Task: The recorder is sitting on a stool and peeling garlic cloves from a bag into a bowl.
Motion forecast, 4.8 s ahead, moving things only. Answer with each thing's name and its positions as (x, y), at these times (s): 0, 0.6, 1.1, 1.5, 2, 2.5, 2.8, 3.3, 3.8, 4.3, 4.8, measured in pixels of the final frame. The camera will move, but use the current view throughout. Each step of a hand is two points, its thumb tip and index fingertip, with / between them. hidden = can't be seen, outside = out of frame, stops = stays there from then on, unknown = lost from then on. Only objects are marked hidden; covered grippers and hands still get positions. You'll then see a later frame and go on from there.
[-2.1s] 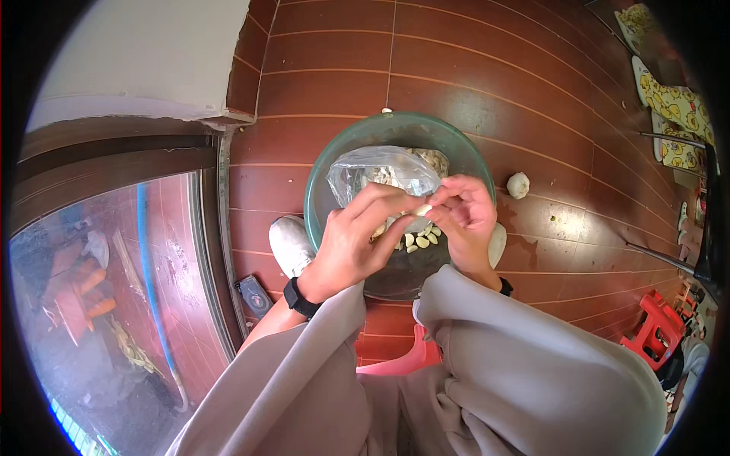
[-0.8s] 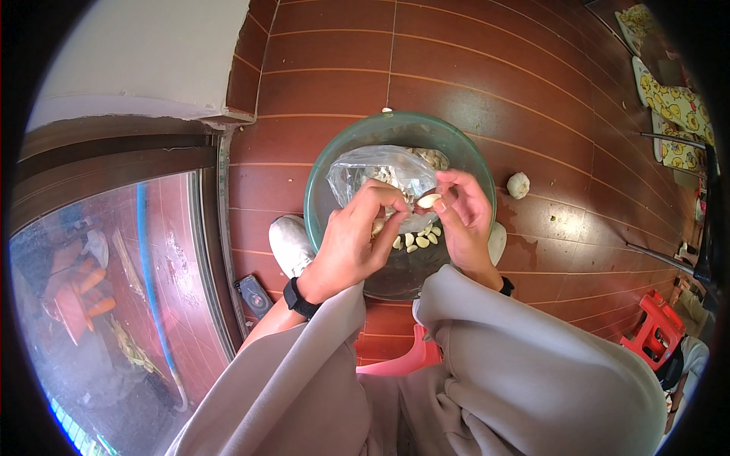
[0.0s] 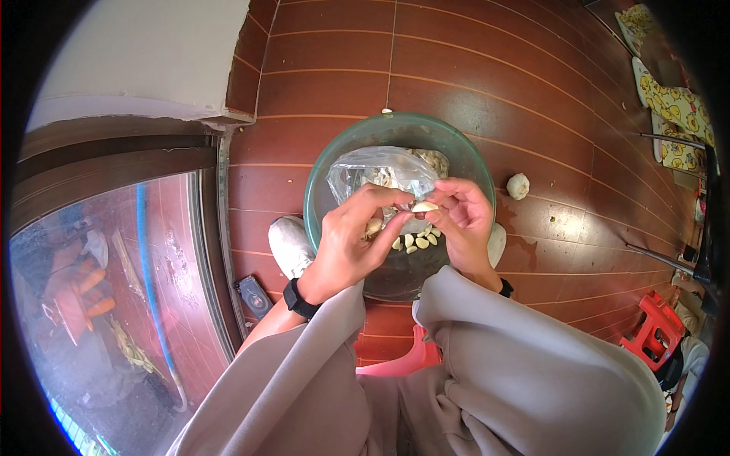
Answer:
garlic clove: (424, 207) (426, 208) (421, 209) (416, 209) (414, 210) (414, 213) (413, 213) (413, 212) (411, 212) stops
right hand: (424, 217)/(434, 182) (425, 218)/(437, 182) (419, 220)/(435, 188) (413, 221)/(428, 191) stops

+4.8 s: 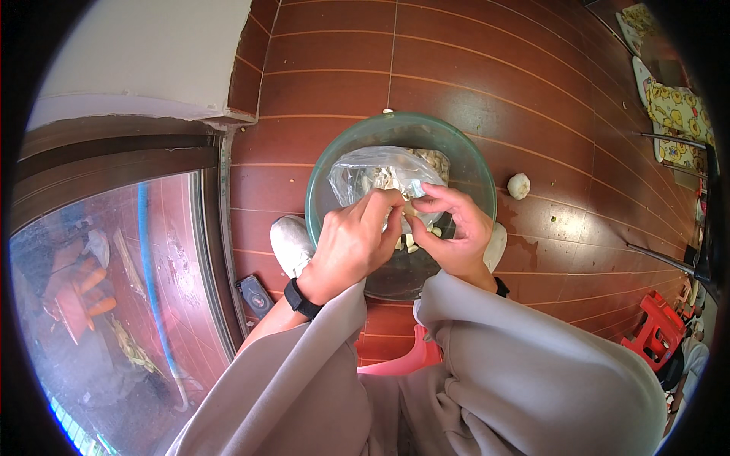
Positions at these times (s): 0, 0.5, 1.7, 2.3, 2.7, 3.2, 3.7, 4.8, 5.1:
left hand: (397, 211)/(395, 200) (389, 210)/(386, 200) (402, 221)/(406, 212) (402, 222)/(405, 212) (401, 222)/(405, 212) (402, 218)/(410, 211) (401, 222)/(405, 215) (397, 213)/(401, 204) (397, 212)/(393, 197)
right hand: (411, 217)/(425, 183) (414, 217)/(436, 186) stops

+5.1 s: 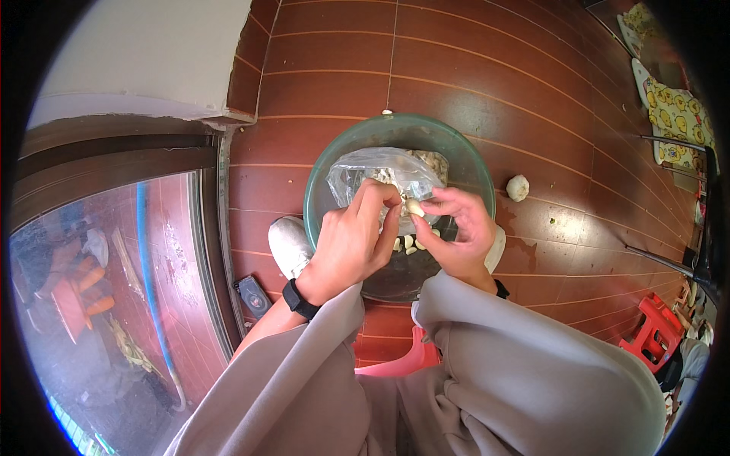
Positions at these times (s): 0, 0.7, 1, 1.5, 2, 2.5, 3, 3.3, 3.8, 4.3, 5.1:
garlic clove: (415, 209) (410, 208) (407, 210) (420, 212) (433, 243) hidden hidden hidden hidden hidden hidden
partial garlic bulb: hidden hidden hidden hidden (377, 209) (377, 212) (385, 212) (389, 201) (385, 195) (380, 207) (385, 222)
left hand: (397, 214)/(392, 199) (398, 215)/(392, 202) (396, 216)/(390, 205) (387, 210)/(380, 203) (391, 206)/(387, 197) (394, 212)/(386, 204) (392, 224)/(394, 166) (392, 211)/(400, 185) (381, 193)/(400, 177) (397, 209)/(395, 200) (394, 221)/(391, 208)
right hand: (413, 218)/(435, 188) (411, 219)/(425, 196) (408, 220)/(420, 199) (415, 224)/(429, 193) (430, 249)/(432, 236) (408, 196)/(410, 182) (389, 217)/(396, 160) (399, 207)/(411, 159) (409, 208)/(431, 163) (419, 199)/(432, 154) (410, 208)/(414, 166)

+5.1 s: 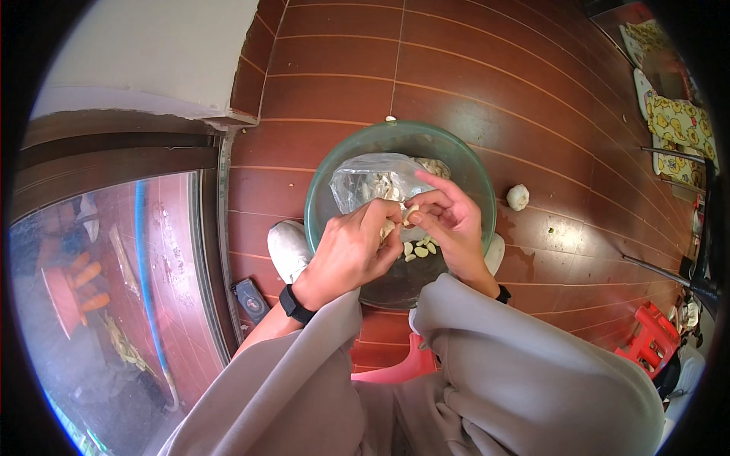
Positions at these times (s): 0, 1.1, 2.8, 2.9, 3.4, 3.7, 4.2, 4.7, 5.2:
partial garlic bulb: (387, 229) (383, 222) (373, 215) (372, 215) (360, 203) (368, 211) stops
garlic clove: (411, 214) (416, 214) (408, 212) (416, 205) (438, 191) (416, 197) (403, 207) (402, 208) (416, 197)
left hand: (395, 228)/(393, 215) (398, 222)/(400, 209) (391, 209)/(391, 202) (392, 208)/(391, 201) (375, 195)/(379, 191) (384, 200)/(391, 188) (392, 211)/(394, 201) (391, 210)/(390, 201) (384, 206)/(383, 205)
right hand: (412, 216)/(417, 174) (419, 214)/(416, 176) (411, 222)/(421, 187) (414, 216)/(424, 182) (439, 198)/(449, 170) (417, 206)/(426, 175) (401, 218)/(417, 181) (404, 216)/(414, 181) (421, 204)/(425, 175)

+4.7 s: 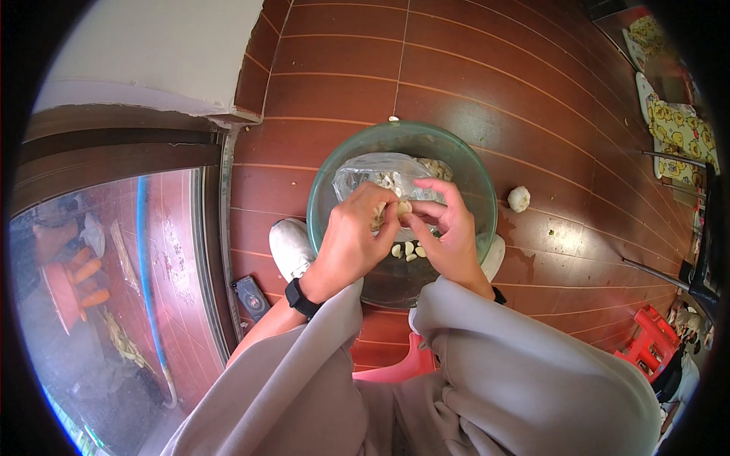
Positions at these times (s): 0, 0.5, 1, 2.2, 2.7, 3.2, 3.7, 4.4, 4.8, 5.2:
garlic clove: (404, 207) (418, 197) (416, 200) (419, 203) (419, 204) (412, 209) (410, 212) (418, 213) (429, 195) (419, 199)
left hand: (393, 209)/(392, 200) (386, 205)/(384, 204) (397, 210)/(404, 191) (394, 212)/(391, 198) (392, 209)/(392, 195) (401, 209)/(404, 199) (398, 211)/(406, 203) (396, 216)/(400, 206) (395, 212)/(395, 204) (401, 207)/(398, 200)
right hand: (406, 215)/(416, 181) (423, 203)/(427, 175) (417, 208)/(432, 178) (419, 209)/(426, 176) (421, 211)/(431, 171) (411, 220)/(428, 175) (410, 223)/(428, 179) (418, 220)/(426, 182) (434, 199)/(437, 170) (422, 207)/(427, 176)

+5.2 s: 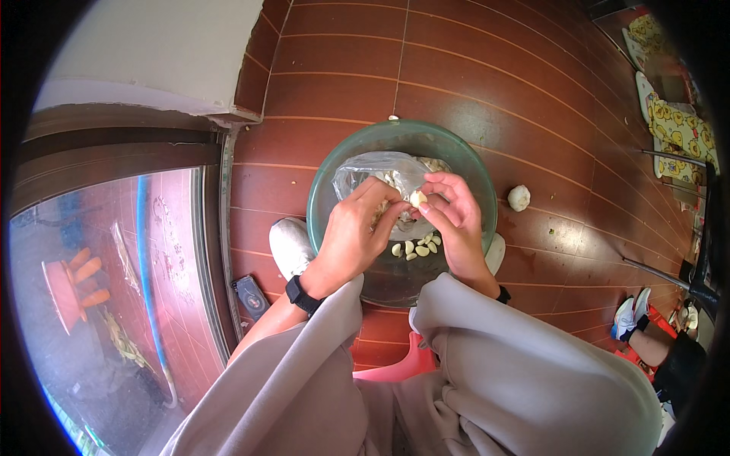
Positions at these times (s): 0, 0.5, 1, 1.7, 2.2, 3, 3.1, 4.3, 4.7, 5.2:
garlic clove: (417, 198) (414, 205) (408, 205) (416, 200) (430, 189) (414, 204) (414, 204) (418, 197) (422, 195) (415, 198)
left hand: (400, 206)/(397, 199) (398, 205)/(400, 196) (394, 205)/(399, 195) (394, 207)/(391, 198) (397, 216)/(393, 205) (398, 211)/(400, 200) (398, 211)/(400, 200) (394, 212)/(391, 199) (392, 209)/(384, 204) (398, 206)/(406, 185)

